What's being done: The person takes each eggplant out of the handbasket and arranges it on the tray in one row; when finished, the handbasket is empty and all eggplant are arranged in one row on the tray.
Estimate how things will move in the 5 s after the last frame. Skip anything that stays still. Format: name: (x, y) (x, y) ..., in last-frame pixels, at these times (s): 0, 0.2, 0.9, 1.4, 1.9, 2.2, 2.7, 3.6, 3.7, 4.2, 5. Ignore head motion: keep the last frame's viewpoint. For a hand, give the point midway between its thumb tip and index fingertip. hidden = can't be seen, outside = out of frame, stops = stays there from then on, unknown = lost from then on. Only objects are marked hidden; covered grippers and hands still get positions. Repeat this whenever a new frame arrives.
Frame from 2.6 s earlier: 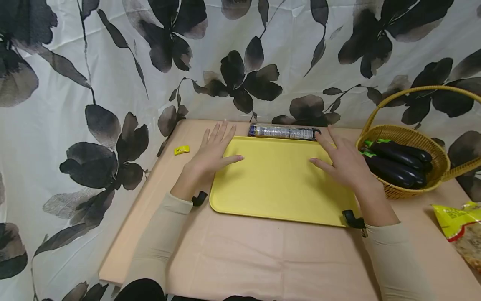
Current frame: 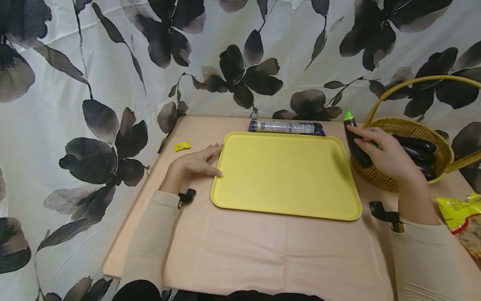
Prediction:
dark purple eggplant with green stem: (357, 143) (341, 145) (300, 146) (271, 156) (253, 161) (244, 164) (238, 162) (233, 163) stops
right hand: (353, 132) (338, 135) (295, 137) (266, 149) (248, 154) (239, 157) (234, 155) (229, 156) (229, 155) (232, 149) (295, 143)

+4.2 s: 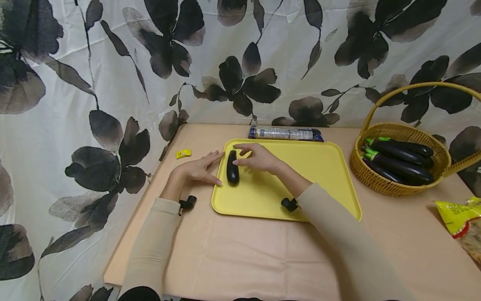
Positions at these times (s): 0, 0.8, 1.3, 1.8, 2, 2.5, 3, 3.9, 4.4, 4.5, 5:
dark purple eggplant with green stem: (402, 167) (402, 167) (402, 167) (402, 167) (402, 167) (402, 167) (402, 167) (394, 180) (393, 177) (393, 176) (388, 165)
right hand: (232, 155) (292, 149) (310, 144) (339, 139) (350, 138) (367, 141) (388, 151) (392, 165) (394, 165) (394, 163) (393, 150)

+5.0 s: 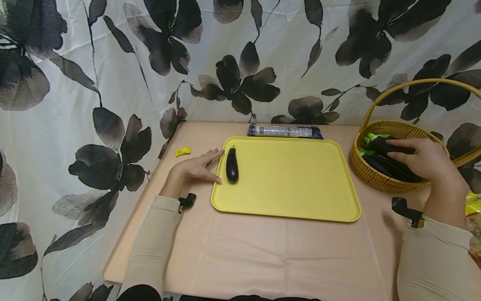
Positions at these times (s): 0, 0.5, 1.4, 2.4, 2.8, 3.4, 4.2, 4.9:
dark purple eggplant with green stem: (395, 151) (384, 145) (335, 150) (302, 162) (290, 162) (269, 161) (254, 164) (249, 165)
right hand: (391, 146) (372, 140) (329, 142) (294, 156) (282, 158) (261, 158) (247, 162) (242, 161)

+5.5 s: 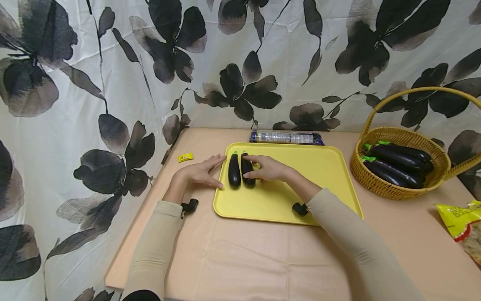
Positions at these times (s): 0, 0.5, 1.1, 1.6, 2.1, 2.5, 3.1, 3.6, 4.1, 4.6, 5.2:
right hand: (242, 166) (246, 162) (266, 153) (292, 148) (316, 139) (335, 135) (361, 139) (373, 155) (376, 161) (379, 163) (378, 166)

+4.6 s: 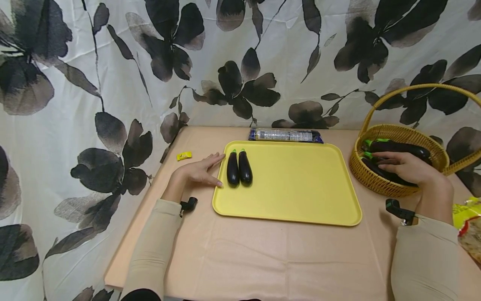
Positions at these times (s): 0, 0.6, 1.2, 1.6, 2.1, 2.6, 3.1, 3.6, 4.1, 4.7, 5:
dark purple eggplant with green stem: (382, 171) (381, 170) (382, 168) (379, 161) (377, 150) (364, 144) (333, 139) (315, 143) (299, 147) (280, 161) (274, 165)
right hand: (378, 160) (376, 163) (376, 162) (378, 156) (377, 145) (365, 138) (332, 135) (312, 139) (297, 145) (274, 157) (267, 161)

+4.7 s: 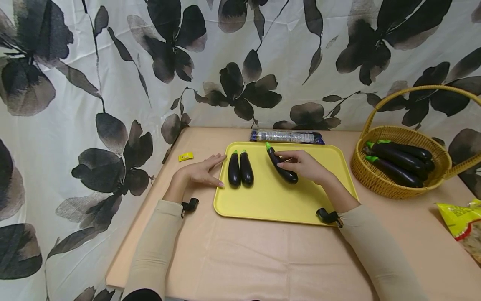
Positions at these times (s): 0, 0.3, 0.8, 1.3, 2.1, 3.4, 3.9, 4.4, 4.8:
dark purple eggplant with green stem: (280, 166) (274, 168) (269, 171) (267, 172) (261, 170) stops
right hand: (275, 159) (268, 163) (263, 166) (261, 165) stops

